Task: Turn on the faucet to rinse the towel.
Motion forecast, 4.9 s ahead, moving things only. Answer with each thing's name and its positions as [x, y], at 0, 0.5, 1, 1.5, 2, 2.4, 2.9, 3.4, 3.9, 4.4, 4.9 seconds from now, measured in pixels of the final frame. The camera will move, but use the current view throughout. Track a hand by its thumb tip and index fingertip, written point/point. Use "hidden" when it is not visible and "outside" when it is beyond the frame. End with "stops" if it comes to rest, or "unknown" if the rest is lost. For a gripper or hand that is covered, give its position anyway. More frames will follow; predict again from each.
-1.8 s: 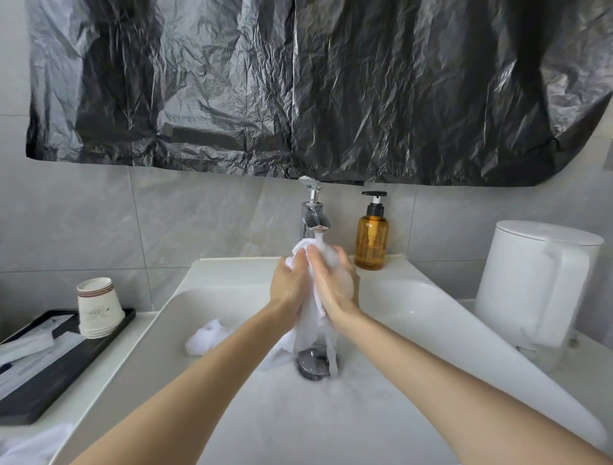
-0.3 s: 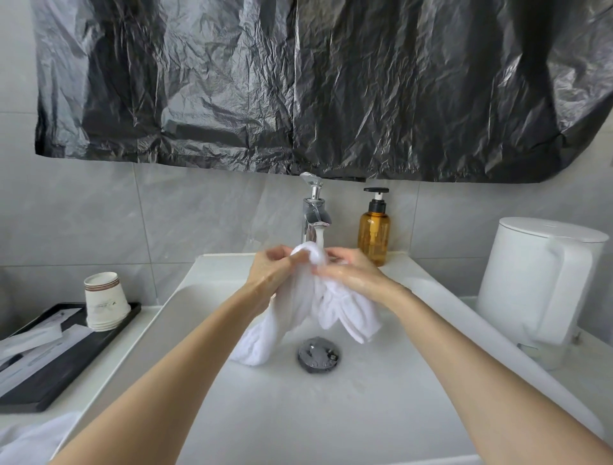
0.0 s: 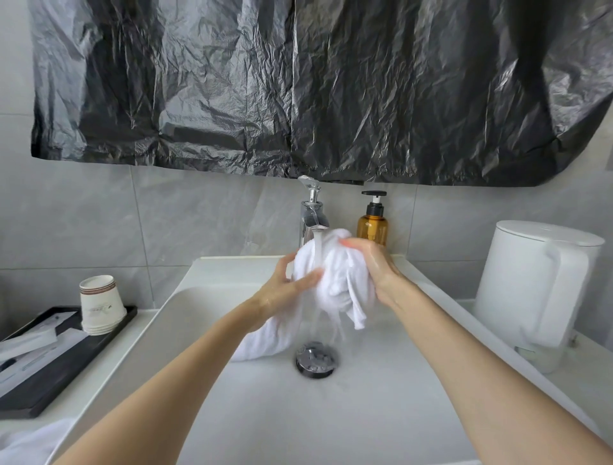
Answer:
white towel: [326, 278] [309, 297] [311, 324] [333, 274] [320, 324] [330, 318] [349, 270] [324, 300] [322, 318] [335, 284] [312, 293]
left hand: [321, 272]/[309, 257] [300, 242]/[297, 249] [311, 255]/[316, 267] [332, 274]/[319, 271] [309, 238]/[316, 248] [308, 246]/[312, 271] [335, 288]/[332, 291] [309, 230]/[312, 238] [297, 245]/[304, 258] [331, 252]/[321, 244] [311, 250]/[302, 249]
right hand: [335, 241]/[339, 250] [317, 254]/[323, 236] [318, 247]/[314, 267] [368, 227]/[355, 230] [305, 262]/[297, 253] [320, 246]/[334, 269] [390, 221]/[381, 236] [329, 239]/[321, 246] [319, 242]/[320, 267] [354, 252]/[348, 258] [314, 239]/[320, 239]

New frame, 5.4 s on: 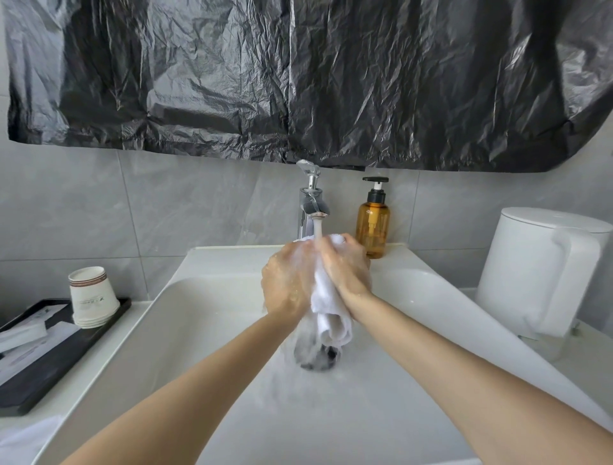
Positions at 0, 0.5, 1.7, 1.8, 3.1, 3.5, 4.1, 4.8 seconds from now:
white towel: [324, 292] [337, 279] [320, 273] [314, 270] [307, 291] [318, 279] [312, 282] [328, 265]
left hand: [314, 247]/[312, 252] [307, 234]/[318, 241] [310, 242]/[280, 244] [298, 238]/[262, 241] [303, 231]/[301, 237] [298, 253]/[305, 241] [297, 232]/[307, 237] [332, 263]/[302, 215]
right hand: [320, 231]/[323, 243] [325, 228]/[322, 238] [333, 213]/[324, 234] [317, 222]/[314, 228] [314, 234]/[317, 248] [338, 227]/[323, 259] [305, 233]/[322, 230] [344, 226]/[348, 245]

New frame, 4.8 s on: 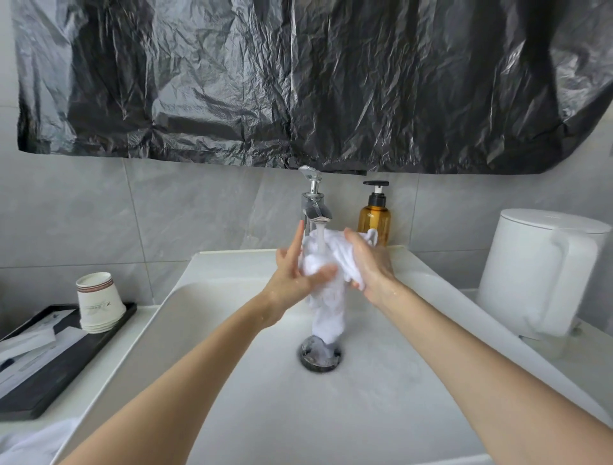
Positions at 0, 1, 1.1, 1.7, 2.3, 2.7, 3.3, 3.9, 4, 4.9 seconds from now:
white towel: [330, 268] [319, 308] [317, 306] [307, 265] [320, 270] [310, 279] [319, 284] [310, 291] [313, 296] [307, 288]
left hand: [335, 266]/[304, 219] [308, 234]/[304, 252] [302, 232]/[300, 251] [283, 225]/[269, 225] [321, 240]/[302, 231] [303, 244]/[293, 233] [311, 248]/[297, 260] [309, 249]/[312, 251] [306, 258]/[309, 265] [284, 249]/[293, 263]
right hand: [346, 229]/[350, 248] [330, 236]/[330, 257] [321, 230]/[324, 251] [312, 274]/[317, 241] [322, 250]/[315, 244] [309, 230]/[309, 240] [328, 235]/[322, 258] [308, 241]/[311, 253] [318, 247]/[317, 262] [349, 228]/[337, 187]

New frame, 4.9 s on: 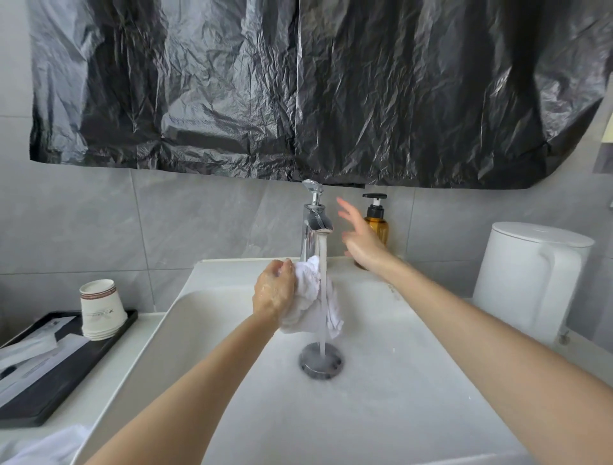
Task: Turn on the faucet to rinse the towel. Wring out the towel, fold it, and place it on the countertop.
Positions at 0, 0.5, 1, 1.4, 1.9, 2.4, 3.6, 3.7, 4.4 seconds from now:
white towel: [308, 297] [307, 287] [284, 276] [218, 331] [222, 355] [241, 322] [297, 368] [291, 365] [283, 232]
left hand: [287, 259]/[295, 272] [280, 253]/[287, 260] [258, 240]/[261, 252] [208, 270]/[210, 290] [237, 376]/[213, 314] [238, 304]/[233, 293] [324, 284]/[317, 221] [324, 278]/[320, 213] [251, 268]/[251, 250]
right hand: [349, 239]/[338, 200] [352, 226]/[310, 187] [315, 276]/[306, 264] [249, 336]/[259, 330] [265, 333]/[277, 353] [341, 206]/[326, 209] [331, 344]/[322, 266] [320, 309]/[317, 275] [365, 201]/[364, 194]

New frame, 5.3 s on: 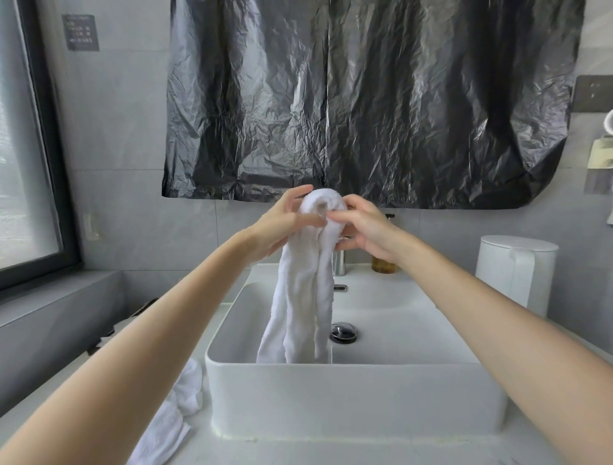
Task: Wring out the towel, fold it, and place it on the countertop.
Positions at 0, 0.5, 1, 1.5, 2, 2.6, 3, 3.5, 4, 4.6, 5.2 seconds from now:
white towel: [305, 273] [281, 283] [341, 336] [341, 352] [339, 346] [342, 354] [341, 347] [343, 354] [349, 338] [340, 335] [356, 342]
left hand: [328, 229]/[316, 191] [314, 249]/[310, 203] [384, 320]/[381, 288] [373, 327]/[369, 298] [383, 321]/[368, 312] [358, 320]/[361, 307] [381, 325]/[363, 308] [372, 326]/[362, 306] [376, 330]/[361, 293] [356, 317]/[348, 289] [359, 317]/[362, 296]
right hand: [326, 215]/[326, 210] [318, 222]/[315, 211] [373, 276]/[375, 287] [384, 295]/[381, 309] [365, 278]/[359, 289] [384, 305]/[387, 315] [372, 286]/[379, 300] [376, 291]/[383, 305] [400, 272]/[401, 287] [370, 280]/[365, 286] [374, 297]/[383, 314]

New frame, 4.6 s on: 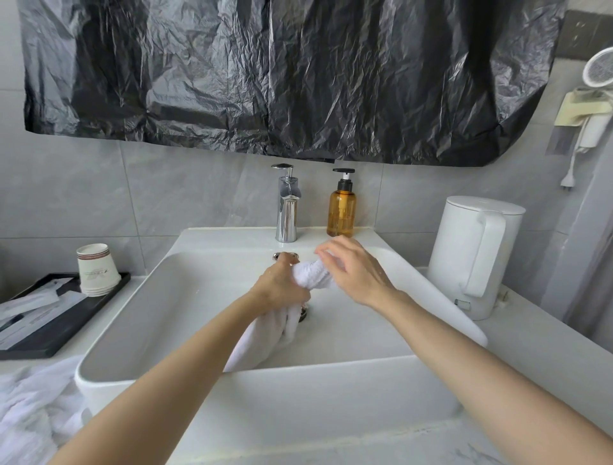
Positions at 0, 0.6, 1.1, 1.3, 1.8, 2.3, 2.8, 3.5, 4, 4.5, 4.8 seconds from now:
white towel: [284, 316] [304, 324] [288, 319] [292, 321] [322, 295] [326, 296] [312, 267] [316, 282] [323, 289] [321, 254] [317, 258]
left hand: [305, 293]/[297, 259] [309, 294]/[313, 268] [331, 303]/[323, 284] [333, 315]/[325, 300] [317, 306]/[322, 274] [319, 301]/[323, 274] [303, 284]/[294, 265] [292, 281]/[299, 254] [286, 286]/[309, 265] [322, 297]/[299, 240] [310, 283]/[303, 267]
right hand: [322, 250]/[317, 256] [327, 270]/[336, 290] [342, 249]/[356, 269] [340, 251]/[351, 268] [338, 267]/[349, 286] [338, 272]/[342, 290] [353, 231]/[359, 263] [312, 297]/[323, 284] [325, 315]/[331, 309] [326, 274]/[325, 249] [327, 272]/[315, 235]

